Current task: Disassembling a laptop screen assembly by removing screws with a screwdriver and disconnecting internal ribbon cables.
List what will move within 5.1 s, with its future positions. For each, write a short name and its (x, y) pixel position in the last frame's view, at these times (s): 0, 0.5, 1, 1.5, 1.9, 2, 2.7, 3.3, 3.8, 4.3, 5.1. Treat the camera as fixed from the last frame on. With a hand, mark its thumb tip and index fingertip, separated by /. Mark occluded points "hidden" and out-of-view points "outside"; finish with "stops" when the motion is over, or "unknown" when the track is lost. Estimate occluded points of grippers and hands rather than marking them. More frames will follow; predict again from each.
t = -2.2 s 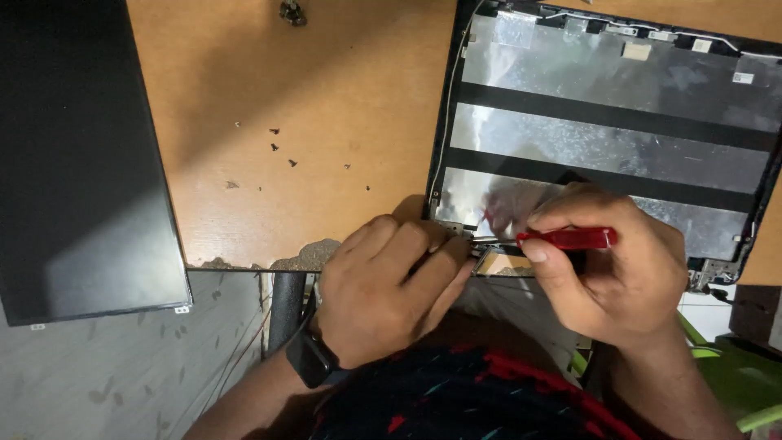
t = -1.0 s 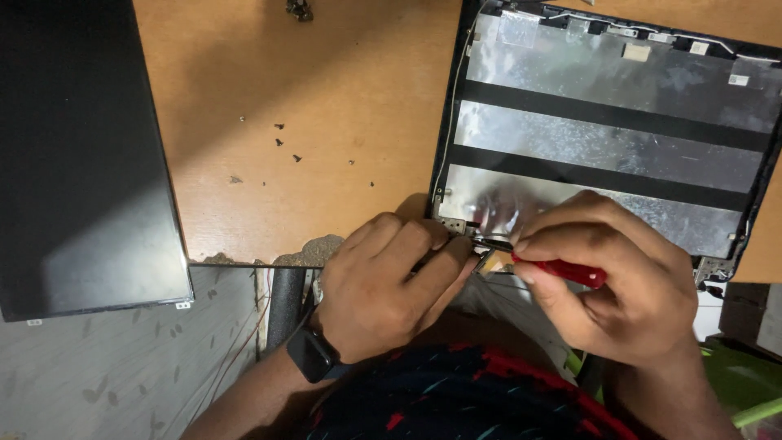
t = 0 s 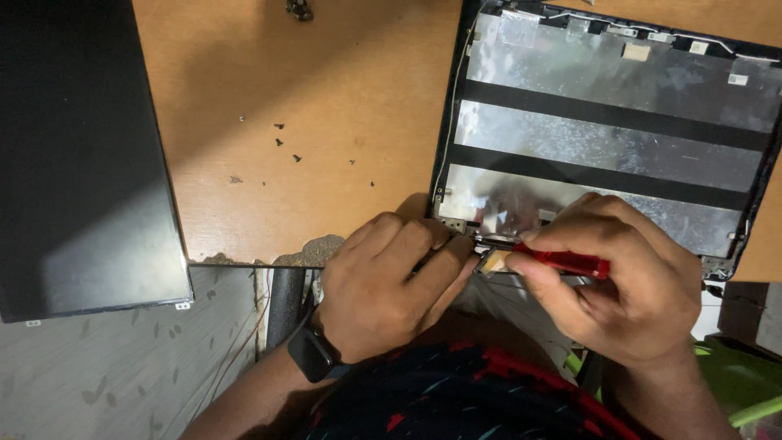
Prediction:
red-handled screwdriver: (546, 257) (551, 250) (556, 238) (557, 234) (559, 232) (558, 231) (554, 235) (549, 258) (548, 256) (557, 237) (562, 239)
left hand: (475, 253)/(468, 235) (476, 252)/(462, 241) (480, 248)/(465, 241) (477, 245)/(467, 241) (474, 245)/(466, 240) (469, 241)/(466, 241) (479, 247)/(465, 243) (478, 254)/(463, 247) (477, 266)/(459, 249) (479, 252)/(463, 245) (462, 237)/(460, 247)
right hand: (506, 256)/(541, 237) (513, 246)/(551, 236) (524, 235)/(560, 212) (526, 233)/(560, 209) (527, 230)/(564, 205) (530, 229)/(565, 206) (528, 236)/(569, 208) (517, 259)/(550, 239) (518, 257)/(551, 239) (534, 235)/(573, 210) (538, 235)/(576, 217)

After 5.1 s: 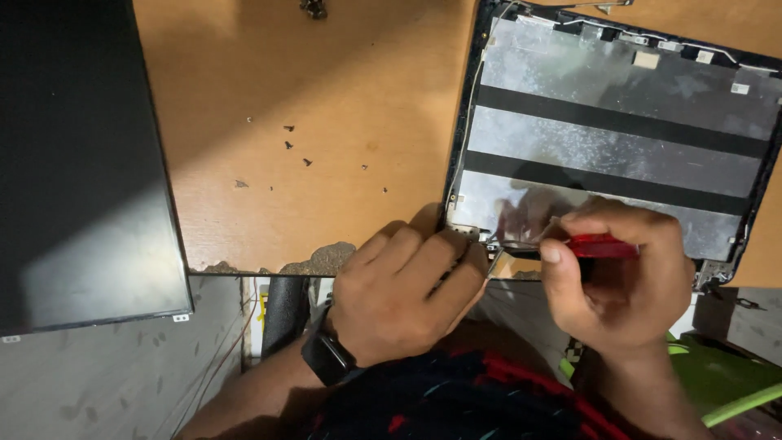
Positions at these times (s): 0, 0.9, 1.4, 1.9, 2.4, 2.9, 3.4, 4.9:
red-handled screwdriver: (573, 246) (575, 248) (569, 266) (568, 265) (566, 260) (564, 256) (571, 270) (570, 259)
left hand: (480, 245)/(476, 255) (483, 263)/(471, 266) (493, 275)/(478, 260) (490, 266)/(481, 257) stops
right hand: (549, 242)/(587, 224) (554, 243)/(592, 227) (545, 256)/(571, 250) (543, 259)/(565, 248) (539, 258)/(567, 238) (540, 250)/(572, 221) (559, 272)/(565, 238) (548, 250)/(580, 221)

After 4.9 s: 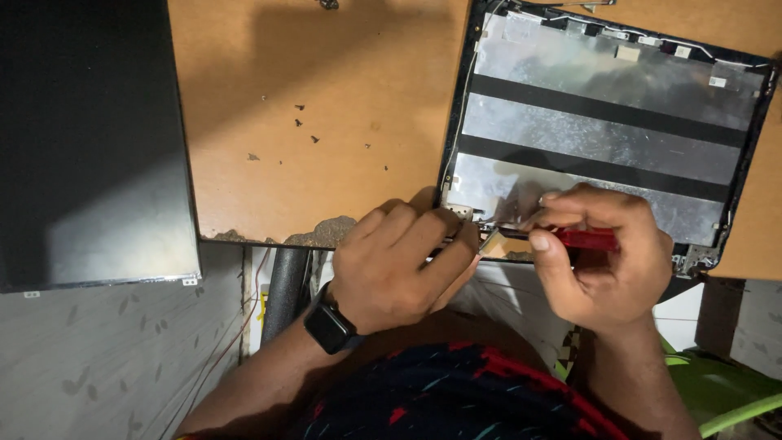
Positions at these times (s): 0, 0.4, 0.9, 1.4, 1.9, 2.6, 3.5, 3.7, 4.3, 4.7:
left hand: (480, 235)/(468, 237) (476, 234)/(472, 232) (468, 225)/(465, 233) (473, 235)/(467, 235) (474, 235)/(469, 236) (477, 236)/(470, 236) (478, 236)/(472, 234) (476, 234)/(470, 235) (474, 228)/(467, 237) (470, 227)/(468, 235)
right hand: (536, 228)/(566, 201) (536, 230)/(566, 201) (539, 224)/(566, 198) (544, 238)/(562, 215) (532, 240)/(571, 202) (541, 239)/(558, 214) (526, 236)/(570, 198) (520, 242)/(583, 210) (533, 235)/(556, 228) (541, 233)/(555, 229)

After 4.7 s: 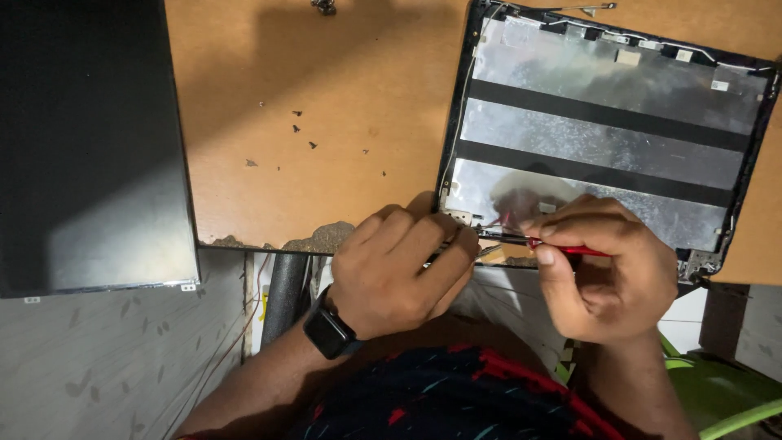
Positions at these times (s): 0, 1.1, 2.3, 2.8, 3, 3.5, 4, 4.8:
red-handled screwdriver: (549, 244) (550, 252) (546, 264) (549, 257) (549, 257) (550, 256) (553, 255) (556, 252)
right hand: (538, 239)/(553, 235) (537, 245)/(548, 235) (539, 267)/(534, 250) (543, 252)/(541, 239) (543, 251)/(542, 239) (542, 250)/(549, 232) (542, 250)/(550, 230) (546, 247)/(562, 227)

